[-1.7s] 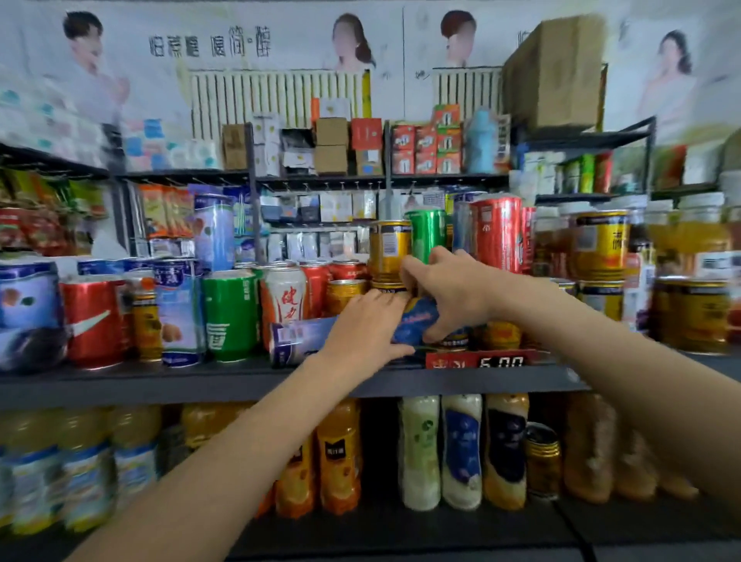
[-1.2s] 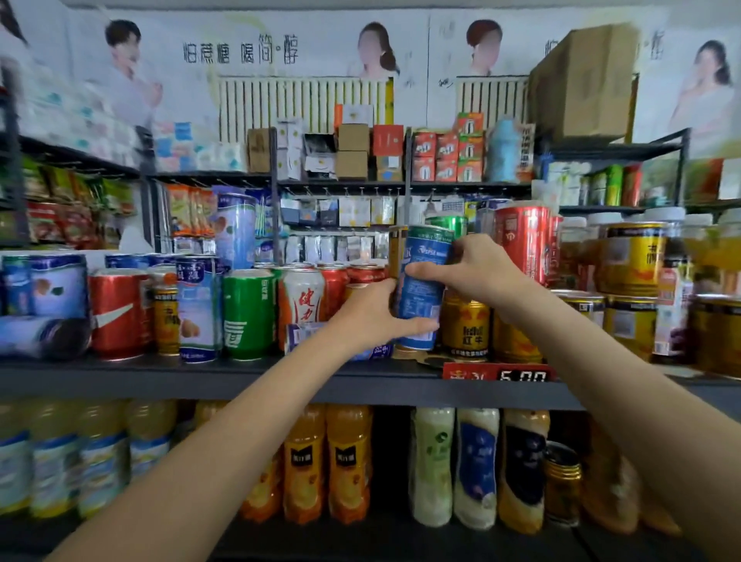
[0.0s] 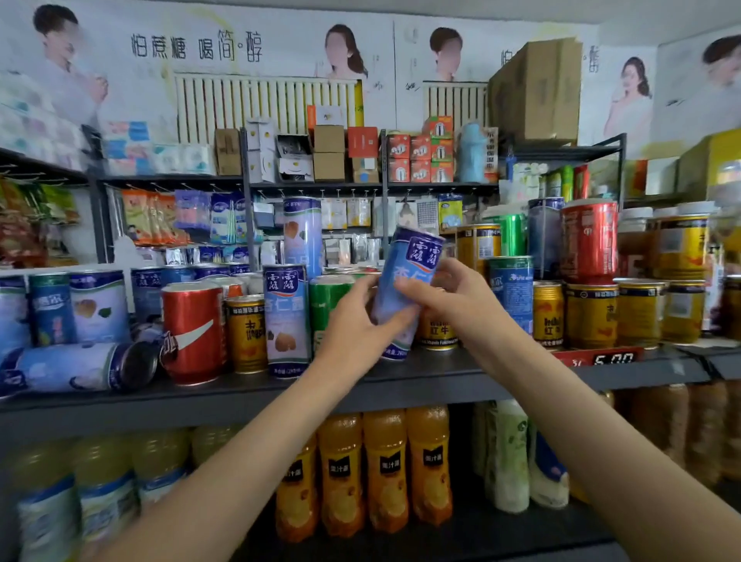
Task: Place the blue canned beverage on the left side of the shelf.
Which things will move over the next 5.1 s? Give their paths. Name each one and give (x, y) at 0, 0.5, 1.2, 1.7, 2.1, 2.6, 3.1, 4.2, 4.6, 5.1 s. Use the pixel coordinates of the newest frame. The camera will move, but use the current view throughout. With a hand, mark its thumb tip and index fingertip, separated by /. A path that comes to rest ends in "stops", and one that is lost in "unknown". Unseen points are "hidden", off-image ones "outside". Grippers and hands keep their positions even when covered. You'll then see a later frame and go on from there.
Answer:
light blue almond drink can: (405, 290) (454, 296) (257, 272) (140, 304) (148, 299) (105, 334) stops
light blue almond drink can: (81, 367) (81, 367) (81, 367) (89, 369) (63, 342) (11, 346) outside stops
light blue almond drink can: (98, 306) (98, 306) (98, 306) (98, 306) (98, 306) hidden hidden hidden (120, 314) (124, 323)
left hand: (421, 306)/(395, 274) (386, 295)/(386, 252) (252, 297)/(233, 247) (38, 389)/(99, 332) (39, 300)/(108, 286) outside/(57, 300) (21, 305)/(50, 246) (98, 330)/(95, 268) (98, 326)/(96, 259) (99, 325)/(97, 260)
right hand: (395, 283)/(406, 268) (424, 294)/(450, 255) (205, 258)/(250, 222) (62, 294)/(100, 236) (73, 290)/(126, 232) (39, 321)/(102, 269) (48, 310)/(97, 252) (149, 369)/(160, 326) (144, 312)/(140, 264) (126, 277)/(150, 239)

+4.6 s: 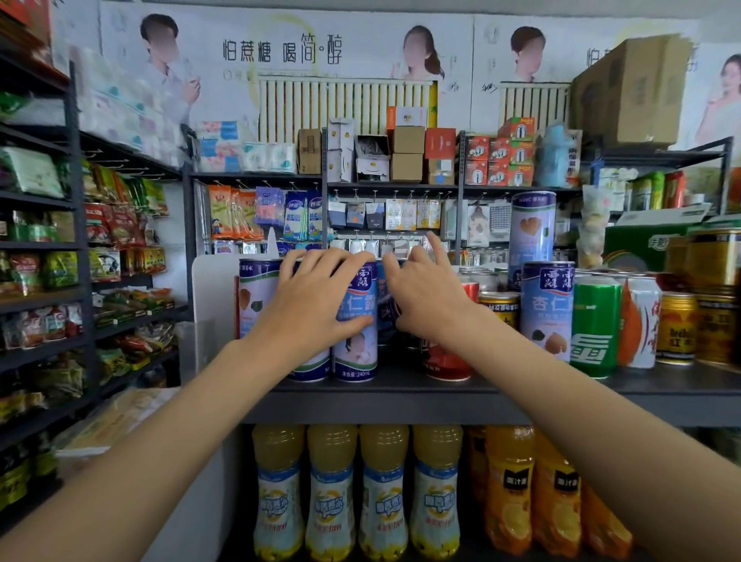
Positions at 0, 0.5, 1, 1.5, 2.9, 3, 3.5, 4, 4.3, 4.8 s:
light blue almond drink can: (355, 322) (355, 322) (355, 322) (355, 322) (355, 322) (355, 322) (355, 322) (355, 322) (370, 318) (408, 316)
light blue almond drink can: (310, 366) (310, 366) (310, 366) (310, 366) (310, 366) (310, 366) (310, 366) (307, 317) (314, 315) (372, 312)
light blue almond drink can: (387, 304) (398, 312) (392, 310) (397, 313) (421, 171) (408, 188) (390, 292) (331, 322) stops
left hand: (373, 314)/(370, 247) (375, 313)/(372, 248) (378, 294)/(363, 240) (353, 269)/(366, 248) (374, 181)/(361, 179) (360, 203)/(353, 194) (334, 280)/(339, 257) (327, 287)/(322, 258) (325, 270)/(320, 263) (384, 264)/(379, 258)
right hand: (394, 303)/(387, 254) (381, 267)/(385, 230) (402, 243)/(389, 215) (385, 263)/(395, 248) (454, 161)/(458, 142) (427, 172)/(432, 144) (382, 268)/(374, 246) (351, 237)/(359, 244) (353, 281)/(365, 261) (396, 276)/(398, 258)

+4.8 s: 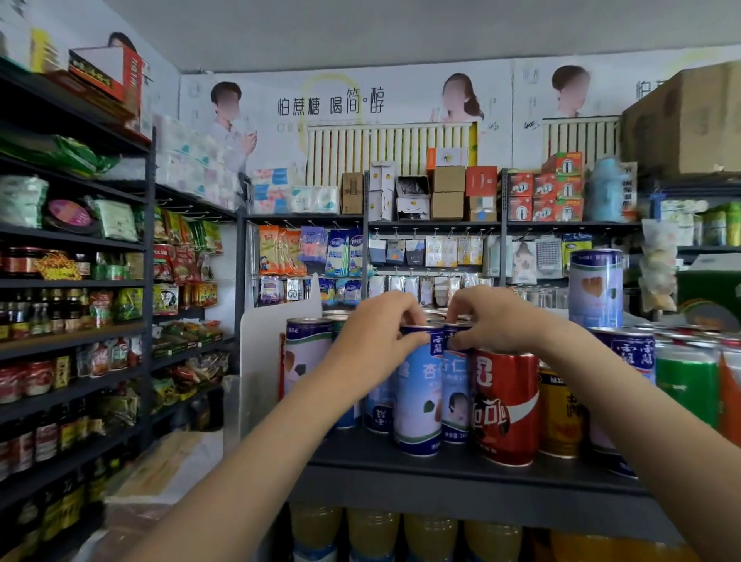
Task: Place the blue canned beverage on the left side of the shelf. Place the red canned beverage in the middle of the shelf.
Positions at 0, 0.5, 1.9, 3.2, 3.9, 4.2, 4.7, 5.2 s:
light blue almond drink can: (457, 386) (442, 400) (442, 400) (442, 400) hidden hidden hidden hidden
light blue almond drink can: (419, 390) (402, 388) stops
light blue almond drink can: (307, 357) (304, 381) (349, 387) (331, 389) (353, 413) (343, 403) (343, 389) (343, 389)
red Coca-Cola can: (282, 365) (282, 365) (301, 372) (375, 329) (442, 411) (436, 406) stops
left hand: (431, 330)/(426, 324) (277, 336)/(283, 317) (321, 373)/(288, 318) (338, 314)/(337, 306) (417, 347)/(411, 310) (388, 346)/(391, 322) (402, 347)/(384, 326) (404, 347)/(382, 327)
right hand: (443, 339)/(444, 318) (292, 320)/(297, 305) (337, 408)/(369, 335) (366, 300)/(407, 240) (417, 391)/(449, 344) (414, 383)/(444, 341) (395, 365)/(464, 340) (409, 372)/(462, 345)

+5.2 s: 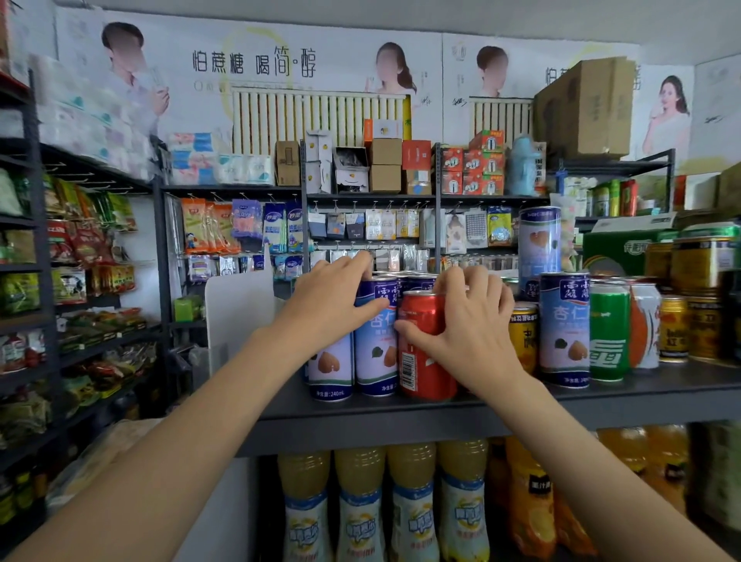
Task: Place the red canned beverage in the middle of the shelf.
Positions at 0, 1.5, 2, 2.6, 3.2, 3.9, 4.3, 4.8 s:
light blue almond drink can: (564, 329) (623, 326) outside (705, 321) (714, 317) stops
gold Red Bull can: (523, 337) (523, 337) (537, 352) (530, 350) (566, 352) (583, 320) (538, 346) (541, 350)
left hand: (390, 299)/(367, 282) (564, 300)/(556, 261) (551, 310)/(535, 291) (551, 312)/(534, 302) (587, 316)/(565, 309) (559, 298)/(534, 268) (548, 327)/(527, 302) (558, 292)/(547, 275)
right hand: (397, 321)/(441, 294) (560, 320)/(577, 269) (667, 284)/(717, 236) (662, 309)/(691, 269) (573, 369)/(575, 323) (569, 288)/(559, 254) (535, 291)/(537, 286) (539, 240)/(553, 203)

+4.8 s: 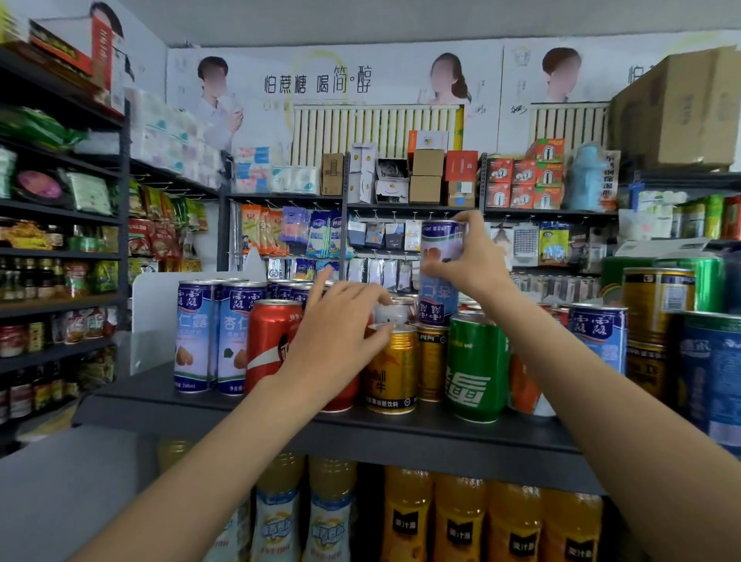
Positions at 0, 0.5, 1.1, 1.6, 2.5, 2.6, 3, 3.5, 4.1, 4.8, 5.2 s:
light blue almond drink can: (440, 272) (231, 195) (115, 318) (148, 327) (167, 319) stops
green Sprite can: (476, 367) (476, 367) (476, 367) (476, 367) (476, 367) (476, 367) (479, 367) (485, 355) (493, 316) (473, 356) (464, 363)
left hand: (399, 314)/(396, 295) (214, 182)/(252, 192) (150, 293)/(156, 292) (174, 296)/(165, 274) (447, 314)/(452, 298) (432, 327)/(438, 314) (430, 351)/(424, 300) (492, 369)/(468, 294) (464, 311)/(529, 277) (390, 306)/(393, 281) (353, 279)/(372, 293)
right hand: (422, 258)/(449, 220) (240, 184)/(320, 182) (171, 225)/(179, 232) (191, 240)/(191, 245) (562, 323)/(559, 293) (538, 323)/(539, 289) (453, 337)/(469, 299) (466, 345)/(486, 273) (469, 353)/(516, 265) (435, 397)/(505, 319) (424, 285)/(418, 274)

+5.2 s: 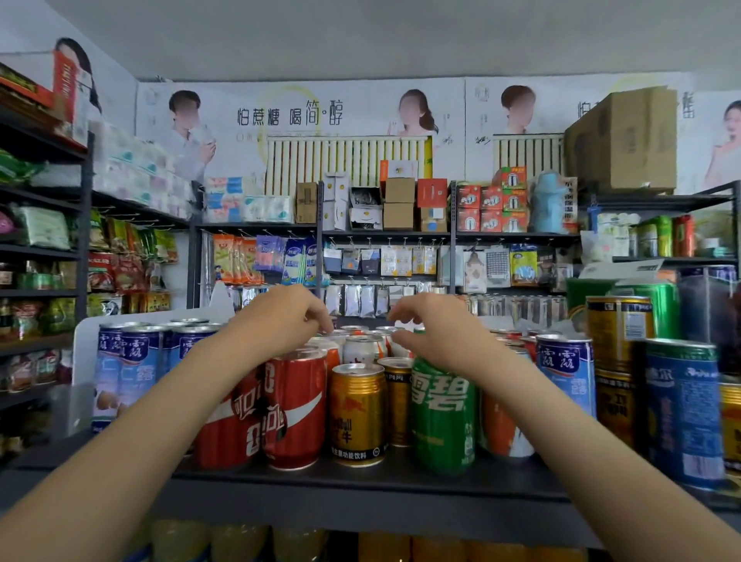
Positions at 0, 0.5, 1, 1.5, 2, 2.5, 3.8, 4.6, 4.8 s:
red Coca-Cola can: (294, 408) (294, 408) (294, 408) (294, 408) (294, 408) (294, 408) (299, 382) (299, 367) (297, 395)
white and orange can: hidden (317, 341) (320, 307) (319, 246) (322, 305) (318, 321) hidden hidden hidden
left hand: (315, 318)/(336, 332) (299, 325)/(305, 333) (314, 350)/(305, 356) (325, 237)/(317, 241) (311, 333)/(302, 299) (311, 340)/(299, 335) (223, 318)/(247, 318) (319, 352)/(289, 312) (327, 379)/(295, 339)
right hand: (389, 323)/(383, 310) (313, 351)/(309, 333) (307, 286)/(334, 252) (320, 284)/(349, 244) (298, 327)/(322, 264) (318, 347)/(315, 301) (262, 357)/(295, 302) (262, 403)/(328, 300) (285, 410)/(313, 322)

